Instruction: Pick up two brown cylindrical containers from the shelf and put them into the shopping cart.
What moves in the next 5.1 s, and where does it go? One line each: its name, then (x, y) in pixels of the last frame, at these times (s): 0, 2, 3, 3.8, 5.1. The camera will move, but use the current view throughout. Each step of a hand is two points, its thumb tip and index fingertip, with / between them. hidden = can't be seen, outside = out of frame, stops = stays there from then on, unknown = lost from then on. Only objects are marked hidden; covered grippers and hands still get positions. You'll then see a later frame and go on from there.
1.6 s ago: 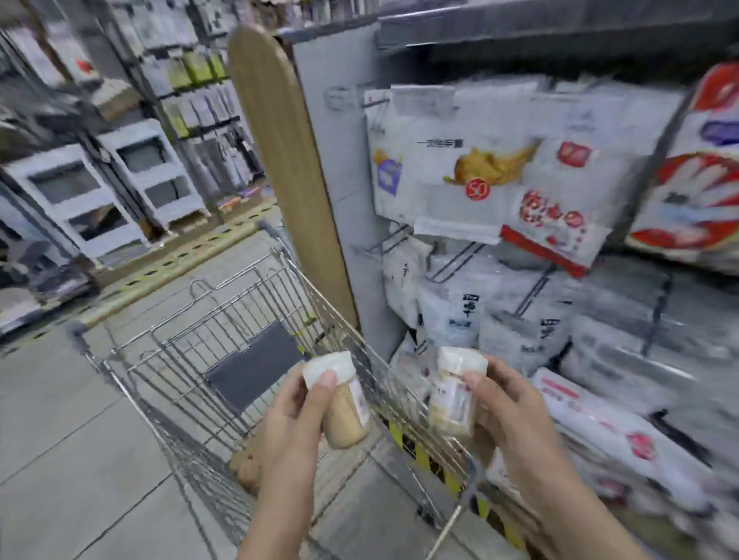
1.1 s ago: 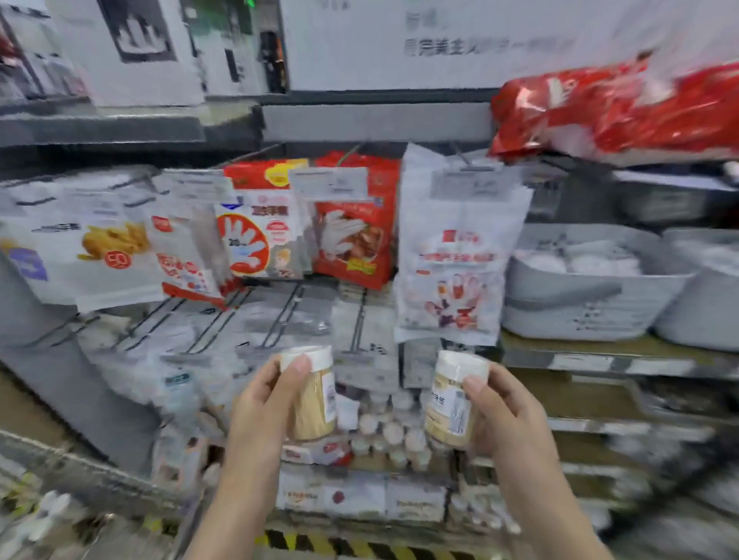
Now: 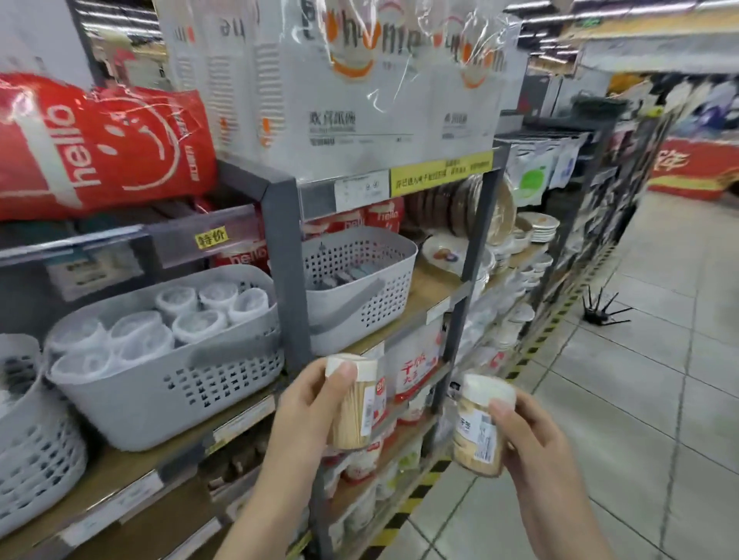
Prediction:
white-lidded toothpick jar: (351, 402) (314, 287) (314, 307) hidden hidden
white-lidded toothpick jar: (483, 424) (312, 272) (318, 292) hidden hidden
left hand: (352, 366)/(368, 361) (322, 295)/(304, 283) (297, 298)/(308, 303) (338, 351)/(317, 344) unknown
right hand: (476, 416)/(474, 387) (321, 280)/(302, 275) (321, 284)/(311, 290) (365, 278)/(348, 280) unknown

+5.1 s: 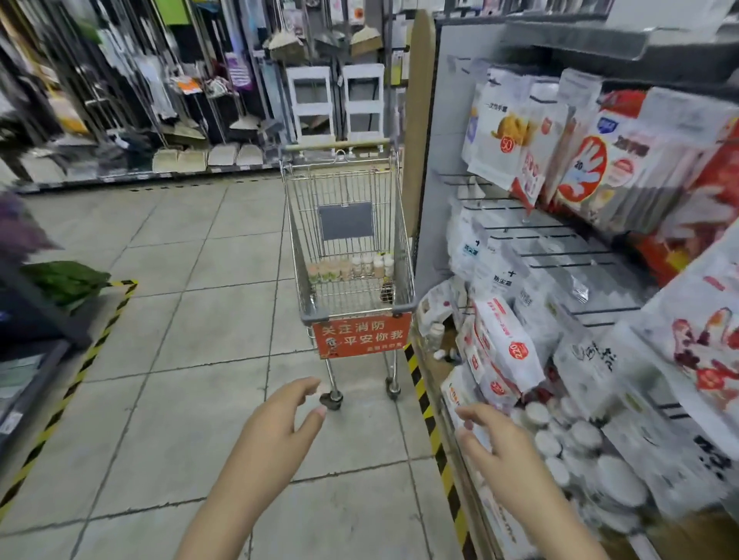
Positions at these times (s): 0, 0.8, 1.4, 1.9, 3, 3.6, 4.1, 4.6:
white-lidded toothpick jar: (379, 268) (379, 268) (379, 268) (379, 268) (370, 268) (353, 225) (388, 178) (469, 225)
white-lidded toothpick jar: (389, 267) (389, 267) (389, 267) (389, 267) (386, 269) (380, 228) (418, 189) (520, 285)
left hand: (320, 401)/(321, 372) (310, 256)/(309, 251) (343, 251)/(340, 249) (360, 263)/(359, 267) (375, 263)/(370, 257) (358, 224)/(354, 216) (388, 168)/(389, 168) (478, 209)/(486, 209)
right hand: (458, 426)/(450, 403) (390, 271)/(385, 264) (383, 251)/(383, 251) (381, 259)/(383, 259) (386, 266)/(390, 258) (372, 227)/(383, 219) (413, 178)/(425, 180) (525, 262)/(547, 265)

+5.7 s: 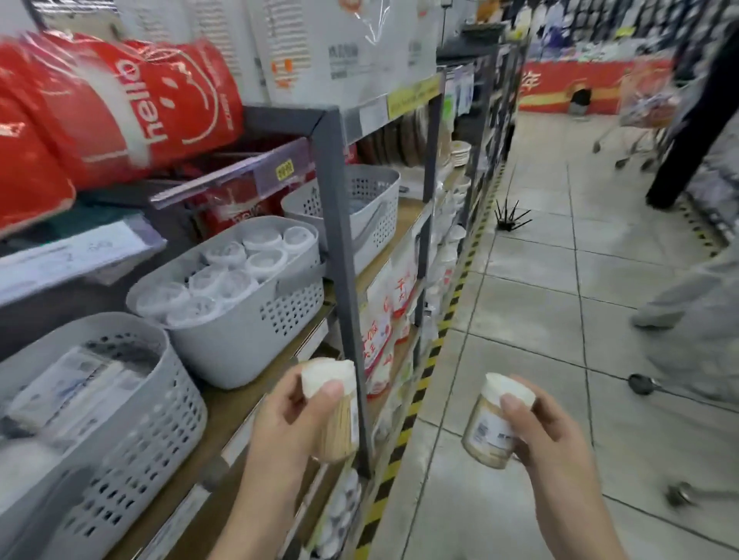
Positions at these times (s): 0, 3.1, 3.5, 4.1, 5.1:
white-lidded toothpick jar: (331, 409) hidden hidden (313, 231) (360, 184)
white-lidded toothpick jar: (498, 420) (344, 226) (336, 233) (329, 229) (369, 183)
right hand: (497, 404)/(498, 378) (350, 231)/(334, 226) (347, 237)/(340, 242) (337, 227)/(319, 233) (367, 181)/(355, 185)

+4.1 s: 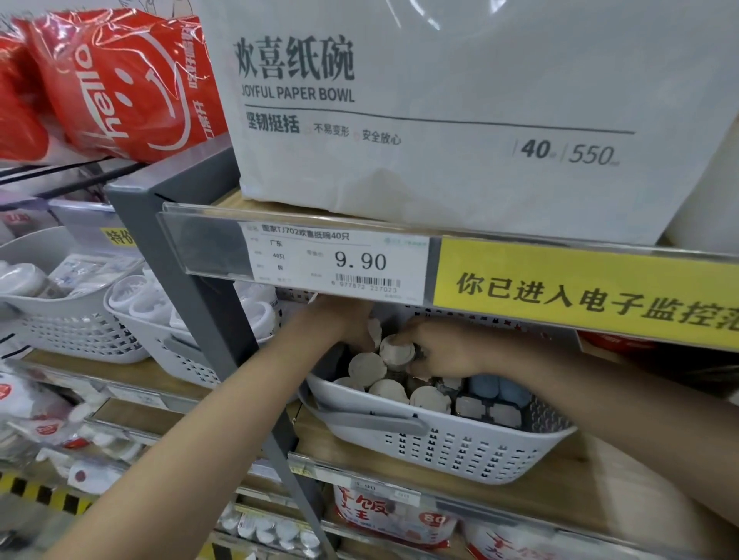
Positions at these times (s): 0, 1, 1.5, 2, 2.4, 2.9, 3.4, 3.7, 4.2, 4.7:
white-lidded toothpick jar: (371, 334) (356, 350) hidden hidden hidden hidden hidden hidden hidden hidden
white-lidded toothpick jar: (397, 352) (389, 366) hidden hidden hidden hidden hidden hidden hidden hidden
left hand: (369, 352)/(368, 330) (313, 410)/(329, 370) outside outside outside outside outside outside outside outside
right hand: (400, 362)/(390, 343) (376, 360)/(355, 344) outside outside outside outside outside outside outside outside

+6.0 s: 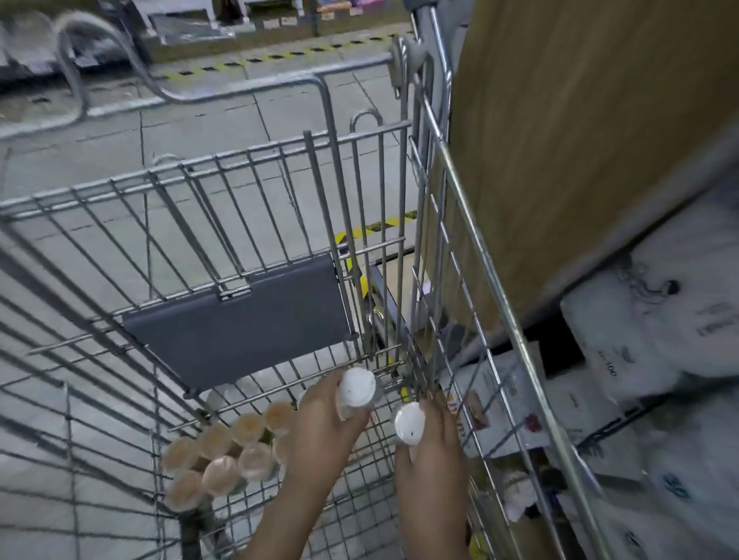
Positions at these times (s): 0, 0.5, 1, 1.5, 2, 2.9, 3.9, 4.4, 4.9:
white-lidded toothpick jar: (410, 425) outside hidden hidden hidden hidden hidden hidden hidden
right hand: (395, 444)/(416, 401) outside unknown

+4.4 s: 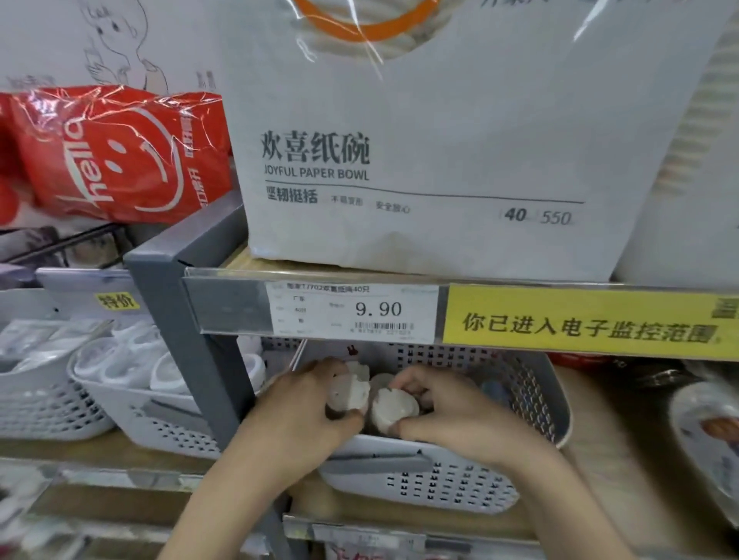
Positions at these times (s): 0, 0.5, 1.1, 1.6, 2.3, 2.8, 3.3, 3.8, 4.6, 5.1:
white-lidded toothpick jar: (346, 391) (343, 397) (337, 408) hidden hidden hidden hidden hidden hidden hidden
white-lidded toothpick jar: (394, 410) (386, 418) (381, 420) (307, 424) hidden hidden hidden hidden hidden hidden
left hand: (364, 403)/(360, 370) (371, 394)/(355, 372) (335, 392)/(347, 358) (205, 530)/(232, 484) unknown
right hand: (386, 428)/(381, 397) (384, 415)/(371, 406) (384, 394)/(372, 390) (314, 475)/(293, 450) outside outside outside outside outside outside

